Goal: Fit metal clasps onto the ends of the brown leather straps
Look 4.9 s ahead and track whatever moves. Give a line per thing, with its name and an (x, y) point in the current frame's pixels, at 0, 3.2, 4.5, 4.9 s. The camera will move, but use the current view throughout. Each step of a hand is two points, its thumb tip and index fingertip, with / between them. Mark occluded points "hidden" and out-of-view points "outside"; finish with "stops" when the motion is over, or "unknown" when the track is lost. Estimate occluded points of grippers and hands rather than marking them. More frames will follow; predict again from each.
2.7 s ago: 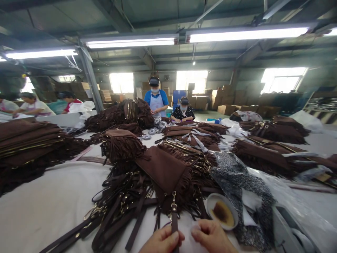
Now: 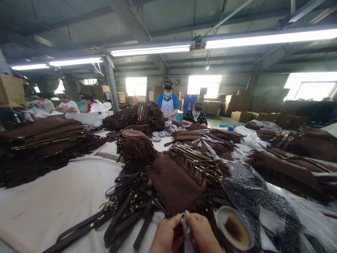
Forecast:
brown fringed pouch: (174, 184) (176, 191) stops
translucent protective sleeve: (188, 238) (177, 246) (176, 239) (181, 250)
left hand: (180, 214)/(180, 217) (173, 222)/(182, 233) (170, 217)/(185, 247) (184, 233)/(186, 240)
right hand: (185, 209)/(187, 225) (189, 239)/(185, 245) (182, 221)/(181, 226) (191, 219)/(191, 223)

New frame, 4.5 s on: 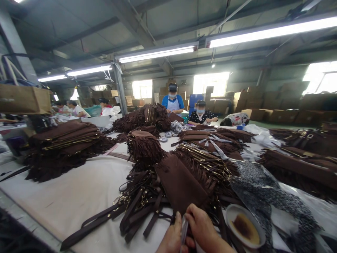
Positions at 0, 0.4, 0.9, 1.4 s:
translucent protective sleeve: (184, 231) (189, 240) (198, 241) (180, 238)
left hand: (178, 210)/(193, 238) (191, 226)/(194, 232) (195, 214)/(194, 214) (187, 222)/(186, 220)
right hand: (189, 215)/(189, 219) (198, 213)/(199, 218) unknown

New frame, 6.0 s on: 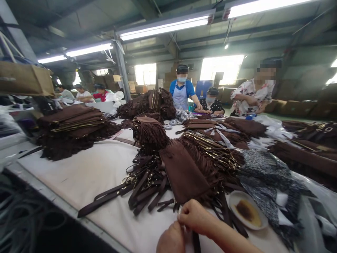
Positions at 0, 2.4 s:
translucent protective sleeve: (181, 216) (186, 230)
right hand: (183, 220)/(184, 228) (191, 222)/(182, 223)

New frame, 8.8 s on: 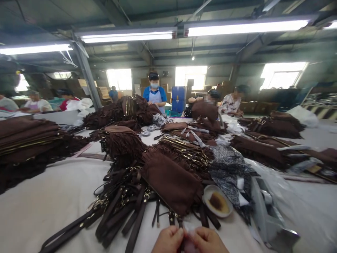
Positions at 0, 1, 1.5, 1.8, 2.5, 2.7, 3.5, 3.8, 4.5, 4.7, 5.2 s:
brown leather strap with metal clasp: (180, 225) (180, 242) (182, 243) (181, 244) (181, 244) (181, 244) (176, 236) (176, 233) (176, 244) stops
translucent protective sleeve: (189, 239) outside outside outside outside outside outside (180, 252) (173, 239) (172, 239) (168, 233)
left hand: (186, 230)/(186, 239) (181, 217)/(184, 220) (184, 221)/(187, 225) (183, 220)/(186, 224) (183, 219)/(185, 224) (184, 219)/(186, 224) (179, 237)/outside (175, 239)/(172, 249) (170, 221)/(170, 231) (173, 219)/(173, 230) (172, 224)/(170, 232)
right hand: (188, 231)/(196, 249) outside outside outside outside outside (181, 233)/(186, 248) (182, 235)/(188, 252) (176, 230)/(180, 240) (175, 227)/(179, 238) (178, 227)/(176, 231)

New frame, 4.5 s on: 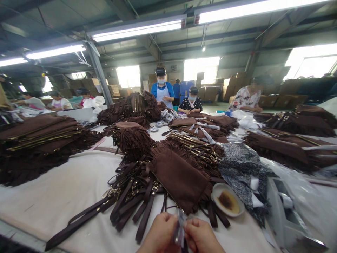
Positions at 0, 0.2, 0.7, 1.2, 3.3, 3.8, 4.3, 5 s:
translucent protective sleeve: (180, 231) (179, 230) (175, 225) (174, 222) hidden hidden (182, 236) (178, 230)
left hand: (177, 213)/(177, 222) (180, 212)/(180, 223) (179, 216)/(177, 224) (176, 222)/(182, 228) unknown
right hand: (183, 222)/(187, 232) (182, 220)/(185, 230) (185, 220)/(182, 223) (181, 220)/(176, 217) (314, 225)/(309, 229) (321, 247)/outside (197, 240)/(200, 252) (177, 217)/(181, 227)

